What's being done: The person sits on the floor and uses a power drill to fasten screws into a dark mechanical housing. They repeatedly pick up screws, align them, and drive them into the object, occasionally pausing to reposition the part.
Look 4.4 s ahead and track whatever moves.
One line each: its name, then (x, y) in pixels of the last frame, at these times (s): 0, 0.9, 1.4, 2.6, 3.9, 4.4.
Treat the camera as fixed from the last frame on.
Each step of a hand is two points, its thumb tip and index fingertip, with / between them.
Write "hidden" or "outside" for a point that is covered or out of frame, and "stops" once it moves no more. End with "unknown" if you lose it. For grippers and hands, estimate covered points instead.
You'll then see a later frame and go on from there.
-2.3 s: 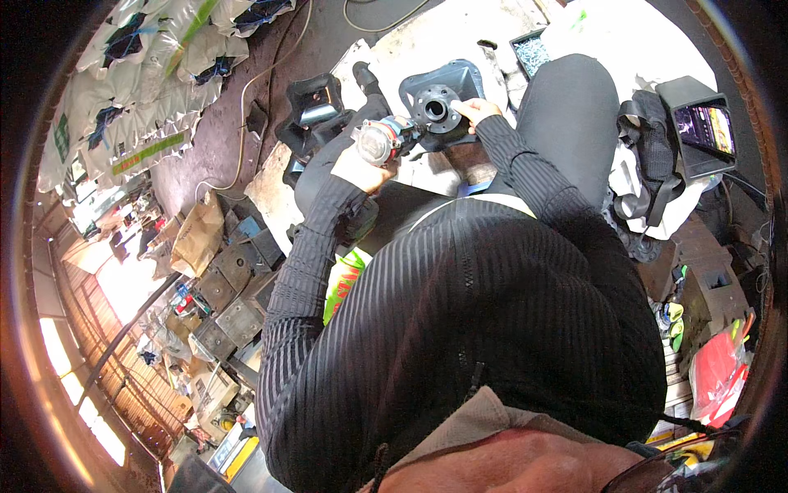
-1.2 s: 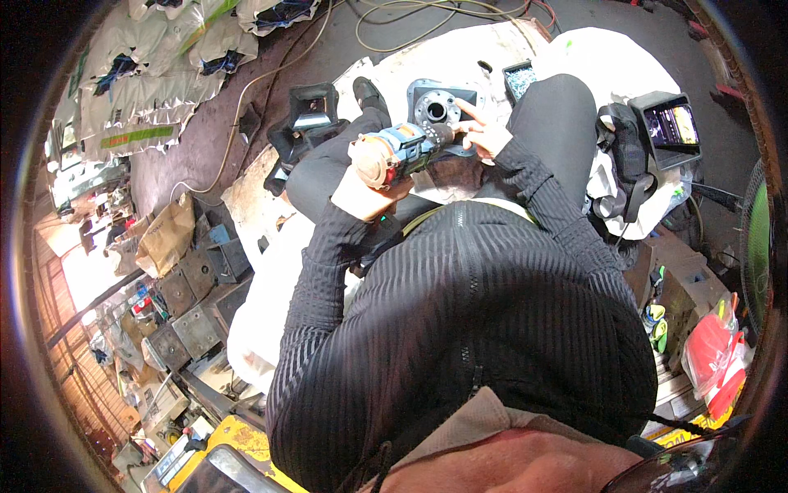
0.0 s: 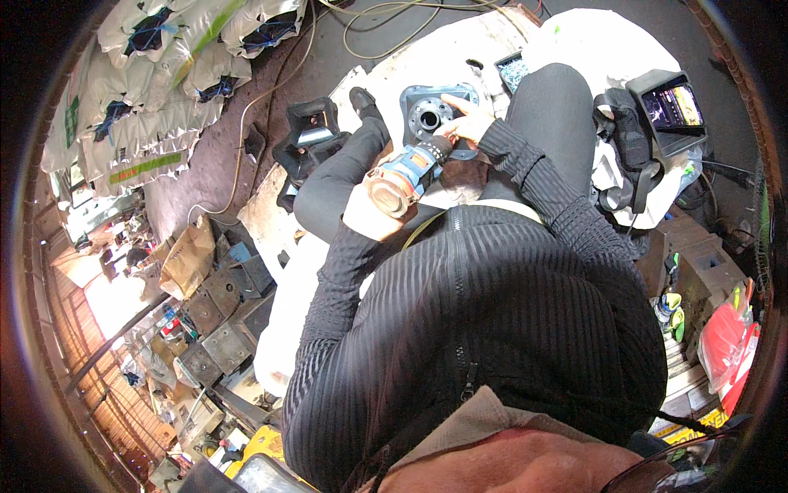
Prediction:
blue and red cordless drill: (405, 176) (402, 123) (396, 122) (417, 233) (411, 228) (411, 228)
left hand: (412, 196)/(412, 163) (403, 152)/(401, 121) (399, 145)/(402, 122) (403, 268)/(392, 229) (302, 331)/(299, 333) (239, 387)/(227, 374)
right hand: (451, 132)/(445, 100) (444, 123)/(447, 117) (444, 126)/(448, 125) (453, 103)/(460, 94) (386, 120)/(377, 119) (437, 147)/(434, 148)

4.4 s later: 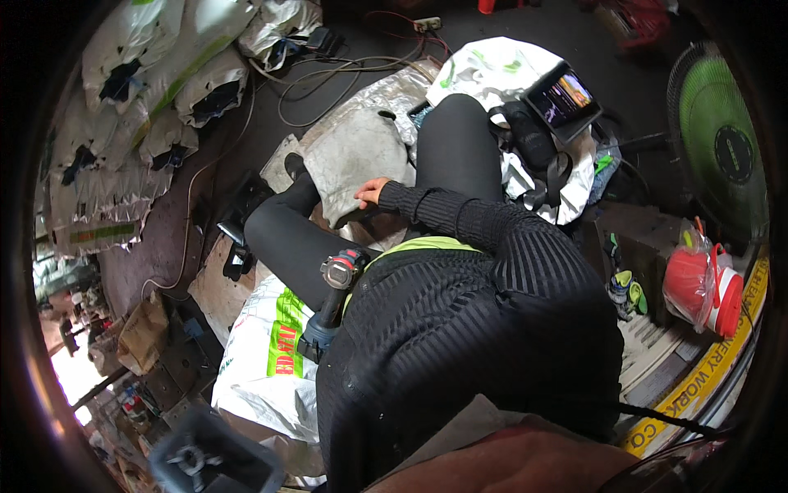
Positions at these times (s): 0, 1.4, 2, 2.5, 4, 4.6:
black square horn housing: (212, 458) (337, 169) (341, 157) stops
round flange with bolt holes: hidden hidden (549, 174) (335, 162) (349, 172) (350, 173)
left hand: (192, 433)/(180, 421) (303, 167)/(298, 158) (358, 155)/(369, 159) (318, 166)/(316, 157) (332, 169)/(324, 164) (333, 169)/(326, 165)
right hand: (359, 196)/(356, 197) (571, 246)/(583, 242) (558, 192)/(563, 184) (405, 123)/(408, 122) (411, 124)/(417, 113) (416, 122)/(423, 113)

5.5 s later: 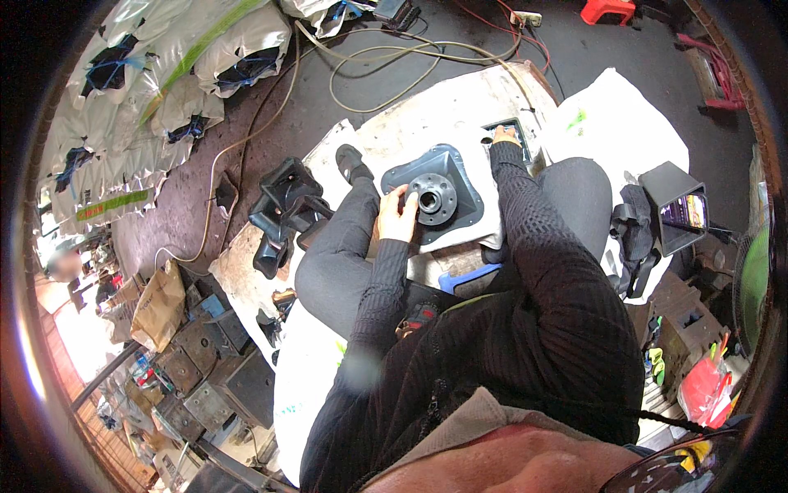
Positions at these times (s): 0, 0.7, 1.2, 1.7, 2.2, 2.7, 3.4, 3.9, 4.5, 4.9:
blue and red cordless drill: (416, 320) (416, 320) (416, 320) (424, 323) (433, 326) (441, 329) (372, 318) (384, 303) (388, 298) (419, 313)
handful of small silver screws: hidden hidden hidden (512, 169) (491, 181) (471, 198) (465, 210) (471, 223) (470, 227) (471, 230)
left hand: (415, 198)/(405, 187) (412, 192)/(402, 183) (408, 191)/(395, 180) outside (480, 414)/(496, 401) (450, 359)/(423, 323) (403, 355)/(396, 343) (418, 341)/(402, 320) (427, 334)/(412, 315) (434, 340)/(423, 310)
right hand: (495, 138)/(503, 130) (495, 132)/(499, 131) (505, 119)/(499, 124) (510, 149)/(513, 164) (485, 176)/(468, 168) (460, 189)/(450, 177) (452, 205)/(442, 197) (457, 214)/(450, 213) (456, 218)/(450, 218) (453, 222)/(447, 227)

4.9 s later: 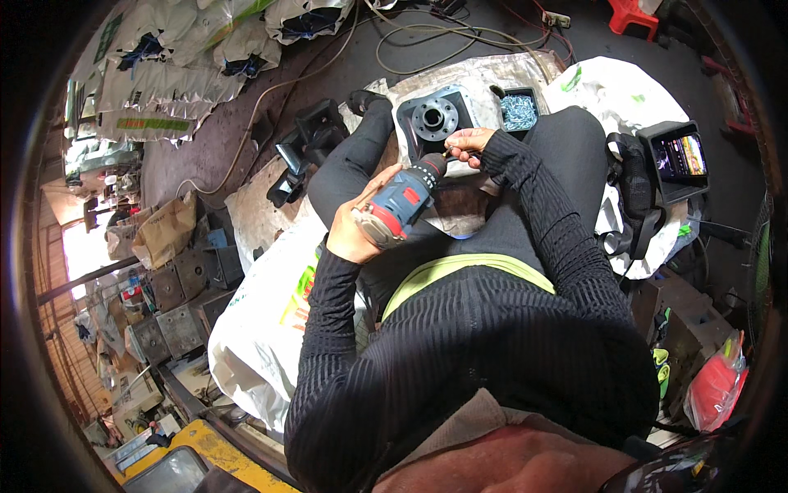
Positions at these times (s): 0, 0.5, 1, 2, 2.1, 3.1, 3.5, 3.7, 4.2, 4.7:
blue and red cordless drill: (399, 202) (359, 158) (370, 148) (369, 160) (366, 164) (371, 137) (376, 147) (379, 151) (381, 148) (387, 166)
round flange with bolt holes: (435, 118) (432, 120) (430, 124) (430, 136) (429, 137) (429, 126) (430, 130) (428, 129) (431, 126) (431, 117)
left hand: (407, 224)/(399, 177) (382, 179)/(362, 159) (392, 163)/(381, 138) (390, 175)/(380, 153) (387, 177)/(376, 161) (388, 157)/(380, 133) (391, 158)/(385, 132) (388, 157)/(386, 136) (390, 165)/(390, 141) (411, 184)/(404, 157)
right hand: (451, 137)/(445, 145) (465, 96)/(456, 102) (443, 118)/(459, 126) (446, 140)/(461, 147) (444, 140)/(459, 148) (442, 121)/(453, 127) (442, 125)/(454, 128) (440, 122)/(453, 125) (443, 115)/(452, 120) (472, 119)/(456, 116)

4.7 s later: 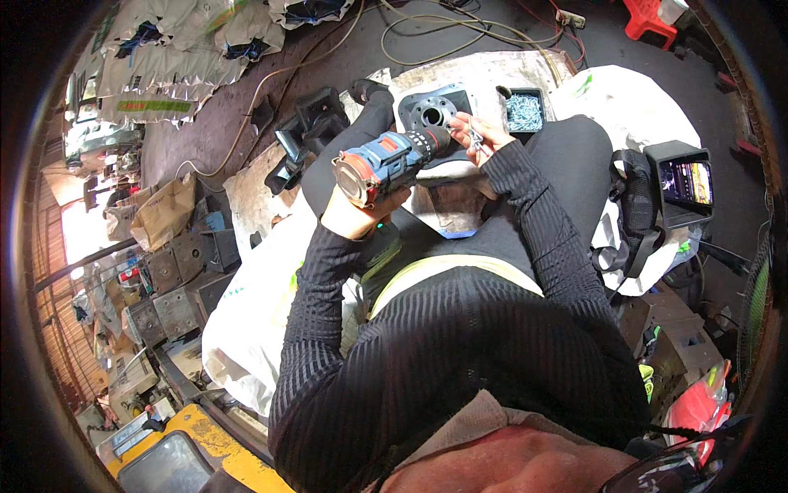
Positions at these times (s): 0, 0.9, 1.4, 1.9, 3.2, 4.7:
blue and red cordless drill: (384, 164) (405, 176) (400, 173) (383, 137) (410, 129) (370, 149)
left hand: (406, 189)/(400, 161) (413, 197)/(413, 158) (403, 187)/(409, 152) (395, 165)/(390, 135) (403, 161)/(407, 136) (385, 177)/(385, 150)
right hand: (475, 121)/(459, 116) (465, 126)/(455, 130) (465, 124)/(451, 130) (453, 115)/(457, 125) (447, 117)/(452, 129) (452, 116)/(438, 119)

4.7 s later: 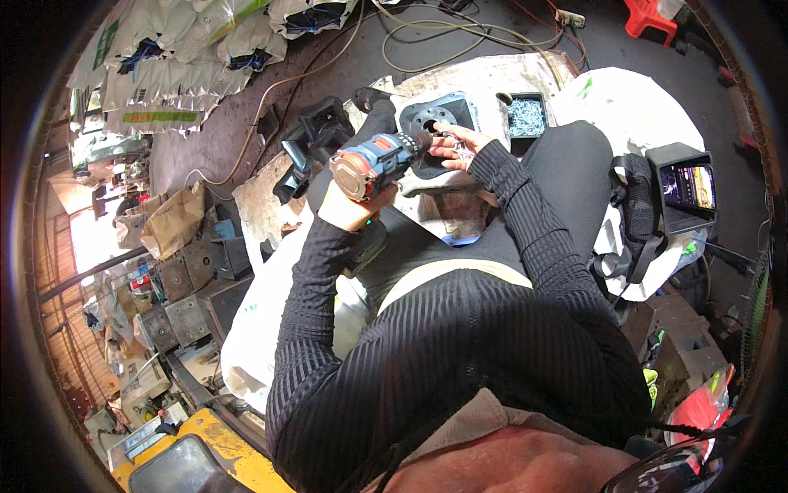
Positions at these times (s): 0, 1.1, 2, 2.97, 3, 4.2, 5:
blue and red cordless drill: (372, 164) (366, 108) (374, 123) (396, 162) (398, 163) (391, 108) (394, 123)
left hand: (387, 190)/(386, 164) (376, 140)/(383, 102) (383, 152)/(384, 120) (411, 192)/(405, 173) (411, 192)/(407, 169) (389, 144)/(392, 106) (384, 152)/(388, 132)
right hand: (453, 127)/(439, 129) (451, 130)/(453, 134) (452, 128)/(455, 129) (459, 122)/(451, 122) (460, 122)/(451, 122) (446, 135)/(451, 142) (443, 144)/(451, 150)

